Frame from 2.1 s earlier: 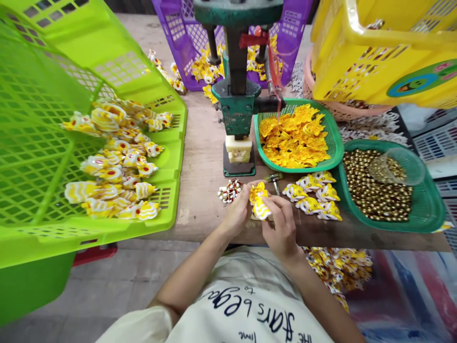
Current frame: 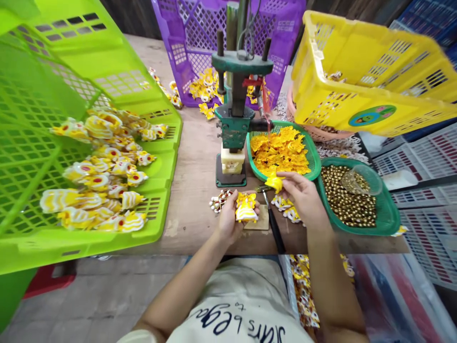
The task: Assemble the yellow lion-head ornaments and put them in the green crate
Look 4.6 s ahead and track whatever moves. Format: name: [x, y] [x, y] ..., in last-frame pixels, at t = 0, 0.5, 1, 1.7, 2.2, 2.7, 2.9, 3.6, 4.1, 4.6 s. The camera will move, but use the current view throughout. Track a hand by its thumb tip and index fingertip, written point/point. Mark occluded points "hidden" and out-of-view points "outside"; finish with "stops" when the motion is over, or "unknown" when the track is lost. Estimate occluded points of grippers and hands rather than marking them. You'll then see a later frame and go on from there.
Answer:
yellow and white lion-head ornament: [246, 207] [253, 216] [250, 212] [254, 211] [255, 220] [261, 220] [263, 225] [262, 220] [252, 218] [233, 176]
yellow plastic back shell: [274, 182] [260, 204] hidden hidden hidden hidden hidden hidden hidden hidden
yellow plastic back shell: hidden hidden hidden [281, 183] [259, 207] [273, 207] [264, 212] [262, 215] [251, 210] [231, 170]
left hand: [237, 192]/[254, 191] [247, 196]/[261, 194] [244, 196]/[258, 196] [253, 193]/[261, 193] [259, 203]/[262, 204] [259, 196]/[271, 204] [260, 199]/[270, 203] [279, 222]/[272, 208] [266, 216]/[264, 204] [231, 178]/[236, 174]
right hand: [280, 182]/[275, 175] [262, 212]/[263, 197] [290, 151]/[290, 143] [286, 173]/[282, 173] [270, 211]/[262, 198] [276, 217]/[274, 201] [270, 220]/[266, 205] [270, 220]/[264, 214] [261, 216]/[258, 208] [236, 182]/[235, 178]

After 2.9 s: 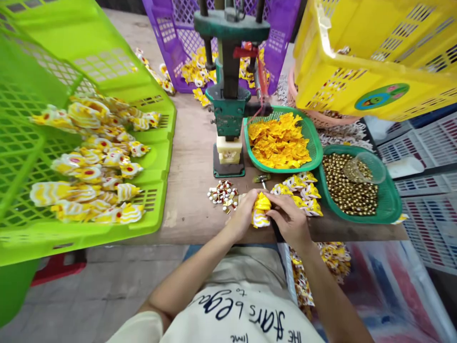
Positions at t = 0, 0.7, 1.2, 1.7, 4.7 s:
yellow and white lion-head ornament: [261, 214] [260, 210] [250, 208] [230, 165] [230, 162]
yellow plastic back shell: [262, 202] [259, 205] [249, 200] [228, 159] hidden
hand press lever: [261, 78] [261, 78] [261, 78] [261, 78] [248, 131]
left hand: [258, 189]/[268, 193] [277, 212]/[271, 197] [264, 205]/[262, 194] [227, 168]/[234, 164] [217, 144]/[221, 139]
right hand: [268, 209]/[264, 195] [268, 210]/[262, 204] [259, 205]/[255, 198] [233, 172]/[233, 168] [228, 191]/[253, 200]

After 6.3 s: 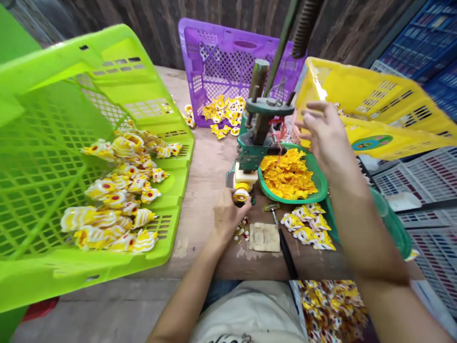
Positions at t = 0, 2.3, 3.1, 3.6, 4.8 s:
yellow and white lion-head ornament: hidden hidden hidden [217, 205] [260, 237]

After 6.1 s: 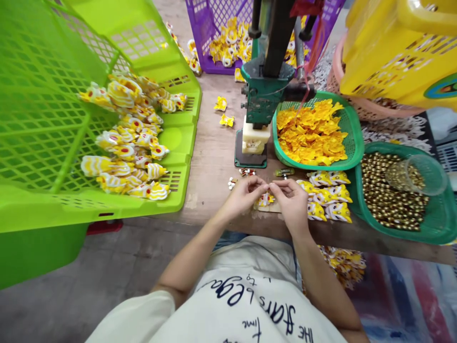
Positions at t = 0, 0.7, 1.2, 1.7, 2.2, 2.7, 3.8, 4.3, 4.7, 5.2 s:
yellow and white lion-head ornament: [266, 199] [262, 201] [266, 199] [267, 198] [266, 199] hidden [269, 189] [273, 192] [263, 183] [266, 182]
small black-handled hammer: [286, 180] [286, 180] [290, 203] [296, 216] [286, 223] [287, 225] [293, 217] stops
left hand: [272, 188]/[266, 192] [265, 188]/[259, 196] stops
right hand: [270, 184]/[272, 186] [267, 188]/[267, 195] [293, 223]/[294, 220] [300, 240]/[292, 233] [295, 245]/[288, 240] [295, 239]/[289, 238] unknown

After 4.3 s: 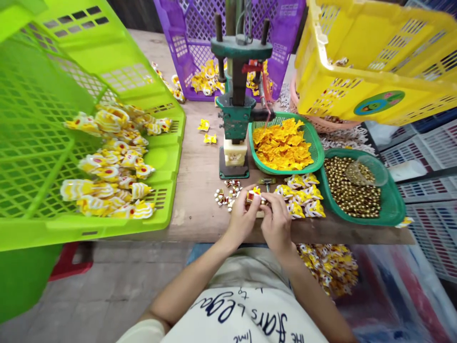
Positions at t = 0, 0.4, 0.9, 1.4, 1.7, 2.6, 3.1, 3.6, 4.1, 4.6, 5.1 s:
yellow and white lion-head ornament: [254, 195] [245, 188] [248, 188] [259, 197] [245, 206] [242, 212] [242, 212] [237, 199] [242, 205] [245, 206] [247, 209]
yellow plastic back shell: hidden hidden hidden hidden hidden hidden hidden hidden [279, 152] [258, 199] [276, 189]
small yellow lion jaw piece: [210, 138] [210, 138] [210, 138] [201, 138] [229, 195] [237, 199] [242, 200] [235, 189] [242, 196] [244, 198] [247, 200]
left hand: [260, 195]/[260, 187] [248, 188]/[248, 180] [223, 170]/[228, 165] [212, 145]/[208, 140] [231, 204]/[233, 181] [234, 191]/[247, 188] [237, 192]/[247, 190] [227, 183]/[241, 178] [233, 188]/[248, 187] [235, 186]/[250, 182] [240, 189]/[254, 188]
right hand: [268, 203]/[261, 197] [254, 195]/[251, 192] [250, 194]/[255, 180] [255, 204]/[257, 188] [240, 218]/[242, 196] [247, 221]/[240, 201] [245, 218]/[239, 203] [278, 165]/[275, 158] [274, 161]/[275, 151] [262, 205]/[263, 198] [278, 192]/[282, 182]

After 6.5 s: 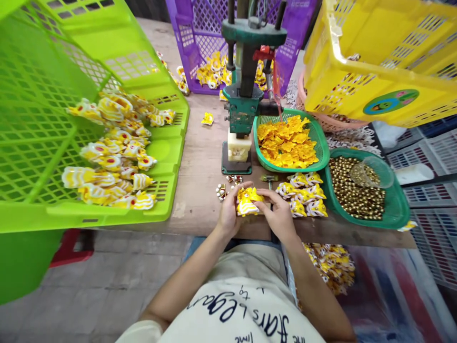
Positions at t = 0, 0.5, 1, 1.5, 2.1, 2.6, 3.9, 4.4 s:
yellow and white lion-head ornament: [247, 203] [255, 214] [257, 216] [255, 218] [254, 219] [255, 218] [250, 217] [252, 203]
yellow plastic back shell: [255, 195] [256, 203] [257, 205] [256, 209] [257, 208] [257, 208] [250, 206] [253, 195]
left hand: [239, 185]/[251, 183] [251, 191]/[260, 188] stops
right hand: [256, 202]/[257, 193] [257, 211]/[259, 200] [259, 212]/[261, 202] [259, 215]/[259, 208] [262, 214]/[260, 208] [263, 215]/[259, 210] [255, 212]/[246, 200] [262, 191]/[250, 194]

